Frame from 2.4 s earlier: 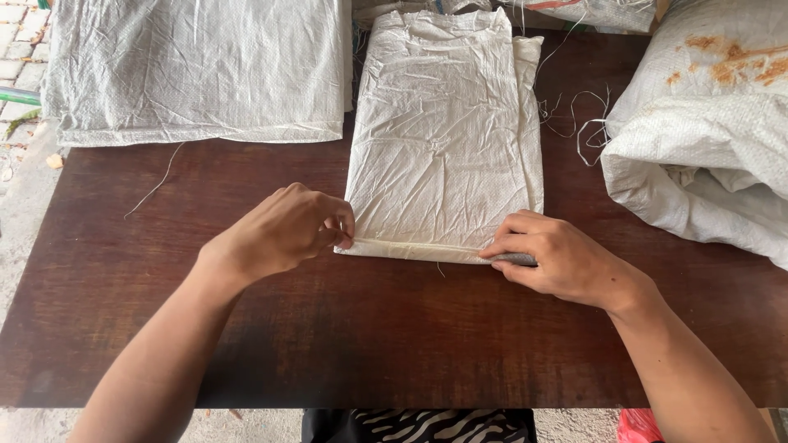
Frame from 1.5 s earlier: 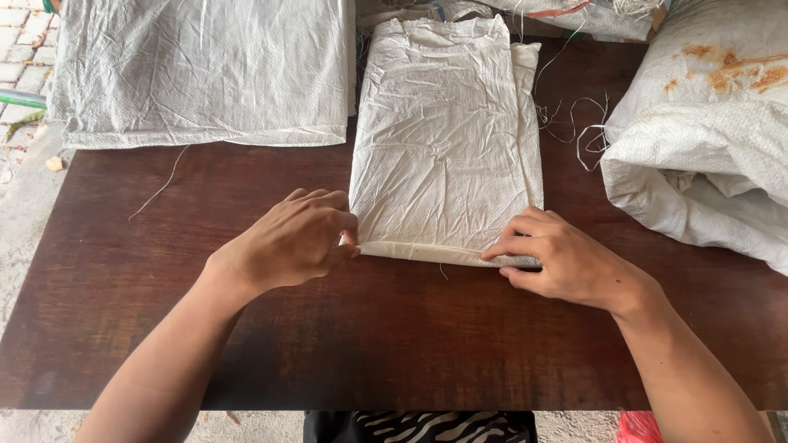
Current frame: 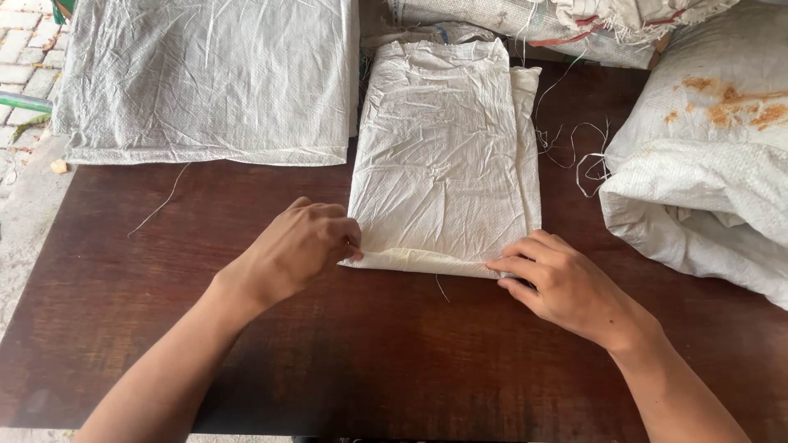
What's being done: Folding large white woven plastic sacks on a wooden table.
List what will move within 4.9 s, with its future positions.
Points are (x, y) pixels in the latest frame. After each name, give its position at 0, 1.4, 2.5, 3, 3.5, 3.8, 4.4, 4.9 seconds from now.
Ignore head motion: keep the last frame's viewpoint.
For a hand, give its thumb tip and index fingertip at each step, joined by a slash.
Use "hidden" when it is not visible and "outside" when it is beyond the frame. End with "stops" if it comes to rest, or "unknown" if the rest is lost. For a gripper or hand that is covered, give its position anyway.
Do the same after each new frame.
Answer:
left hand: (343, 243)/(350, 248) (342, 250)/(353, 237) (359, 268)/(359, 251) (362, 253)/(358, 238) (356, 245)/(359, 234) (354, 242)/(355, 234) (349, 255)/(345, 245) (351, 256)/(348, 246)
right hand: (499, 288)/(489, 268) (502, 276)/(495, 267) (514, 267)/(509, 248) (513, 266)/(511, 255) (513, 268)/(506, 249) (519, 258)/(515, 242) (518, 262)/(517, 252) (518, 263)/(517, 252)

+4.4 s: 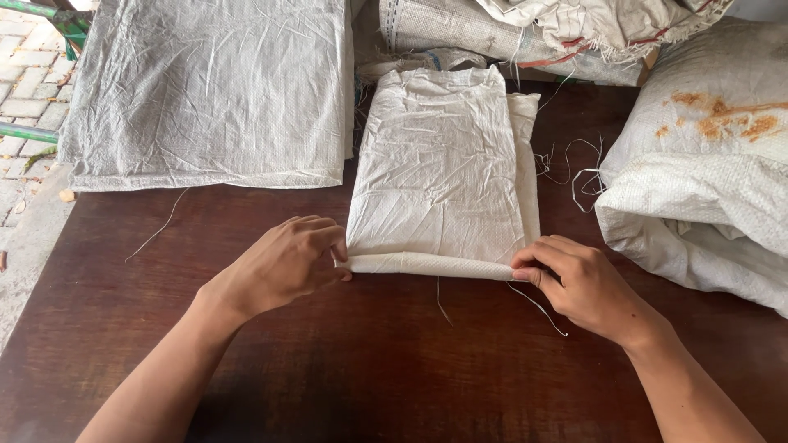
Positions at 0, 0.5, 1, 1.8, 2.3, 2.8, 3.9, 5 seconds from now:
left hand: (346, 273)/(341, 264) (348, 275)/(345, 265) (343, 256)/(347, 258) (350, 261)/(331, 262) (348, 283)/(346, 265) (352, 271)/(343, 262) (346, 246)/(338, 239) (341, 247)/(343, 245)

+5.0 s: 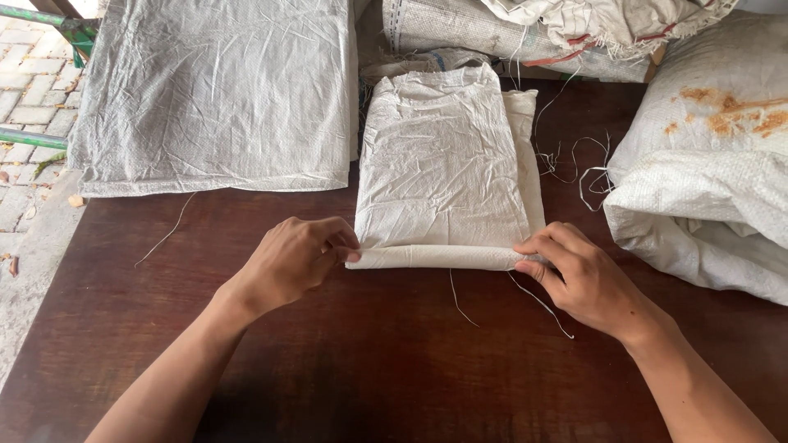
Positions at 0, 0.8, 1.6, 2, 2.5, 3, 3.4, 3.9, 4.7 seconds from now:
left hand: (350, 249)/(351, 247) (358, 275)/(352, 250) (359, 240)/(347, 246) (356, 234)/(346, 247) (359, 236)/(344, 242) (364, 252)/(358, 233) (367, 252)/(359, 233) (363, 249)/(360, 230) (362, 233)/(358, 223)
right hand: (516, 275)/(519, 253) (524, 269)/(517, 250) (520, 264)/(514, 246) (523, 257)/(518, 238) (525, 256)/(519, 240) (525, 258)/(517, 242) (527, 254)/(521, 240) (513, 275)/(515, 248) (515, 264)/(516, 233)

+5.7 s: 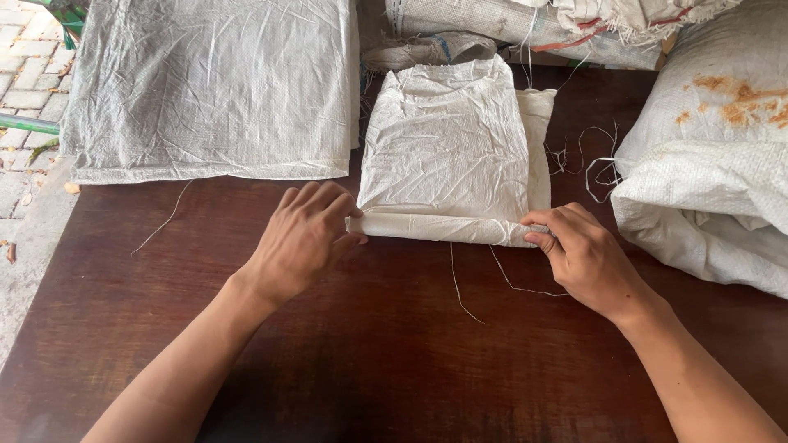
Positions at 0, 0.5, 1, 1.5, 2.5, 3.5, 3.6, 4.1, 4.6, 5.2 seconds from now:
small folded white woven sack: (452, 155) (450, 159) (449, 161) (449, 165) (452, 168) (450, 166) (450, 168) (444, 169) stops
left hand: (363, 239)/(352, 212) (357, 228)/(349, 213) (358, 218)/(338, 226) (358, 216)/(334, 235) (360, 215)/(344, 208) (365, 224)/(355, 205) (364, 222)/(353, 207) (357, 210)/(346, 214) (362, 210)/(337, 223) (361, 215)/(338, 210)
right hand: (527, 237)/(525, 221) (513, 255)/(521, 229) (516, 252)/(518, 230) (520, 246)/(521, 223) (521, 241)/(516, 226) (517, 238)/(513, 218) (516, 240)/(514, 214) (510, 255)/(513, 220) (513, 245)/(517, 216) (517, 231)/(521, 216)

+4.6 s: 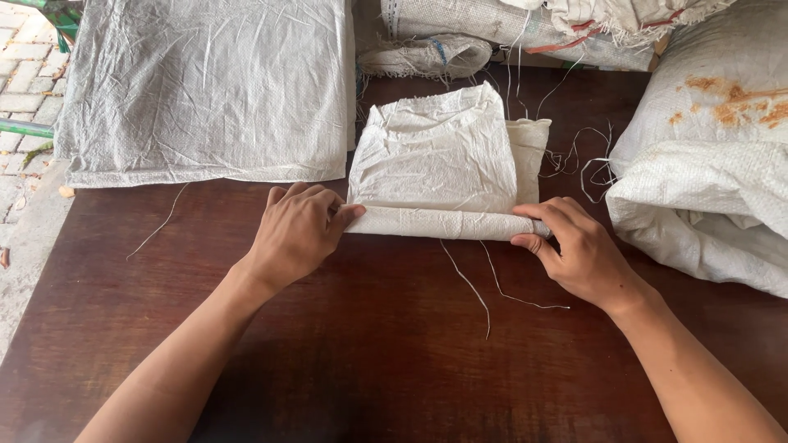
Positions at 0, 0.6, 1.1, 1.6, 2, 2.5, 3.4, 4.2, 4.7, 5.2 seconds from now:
small folded white woven sack: (440, 170) (442, 169) (446, 173) (446, 178) (444, 178) (446, 184) (446, 195) (425, 220) (413, 220) (418, 226)
left hand: (361, 207)/(336, 220) (360, 213)/(337, 208) (371, 231)/(367, 202) (361, 220)/(363, 206) (364, 221)/(356, 210) (367, 234)/(356, 205) (364, 214)/(365, 193) (352, 205)/(351, 202) (344, 173)/(338, 185) (355, 274)/(349, 248)
right hand: (511, 242)/(516, 213) (515, 229)/(520, 213) (522, 223)/(525, 205) (510, 249)/(519, 210) (514, 234)/(517, 209) (522, 223)/(528, 200) (514, 238)/(516, 211) (515, 253)/(504, 226) (510, 256)/(493, 236) (513, 256)/(498, 236)

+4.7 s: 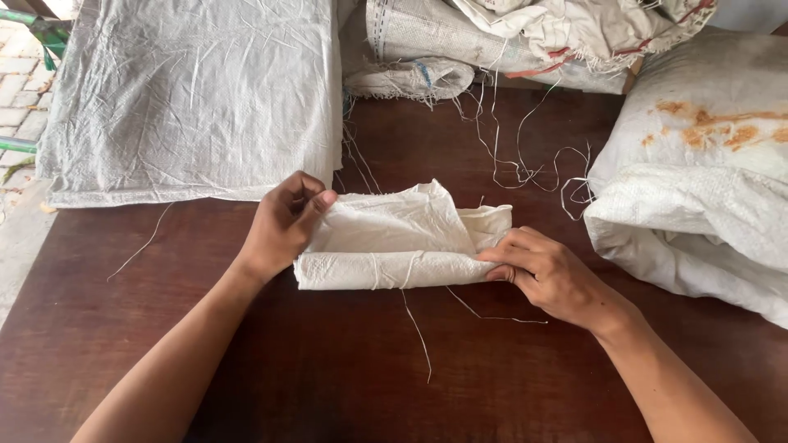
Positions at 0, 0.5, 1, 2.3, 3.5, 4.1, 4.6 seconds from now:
small folded white woven sack: (400, 242) (404, 249) (410, 241) (419, 236) (427, 239) (429, 232) (426, 244)
left hand: (333, 197)/(327, 207) (343, 298)/(337, 272) (327, 259)/(326, 235) (344, 241)/(328, 216) (358, 261)/(363, 209) (367, 256)/(363, 206) (352, 255)/(378, 218)
right hand: (495, 278)/(478, 258) (497, 278)/(483, 258) (492, 248)/(497, 228) (491, 239)/(497, 219) (488, 247)/(483, 216) (502, 228)/(492, 207) (466, 259)/(461, 232)

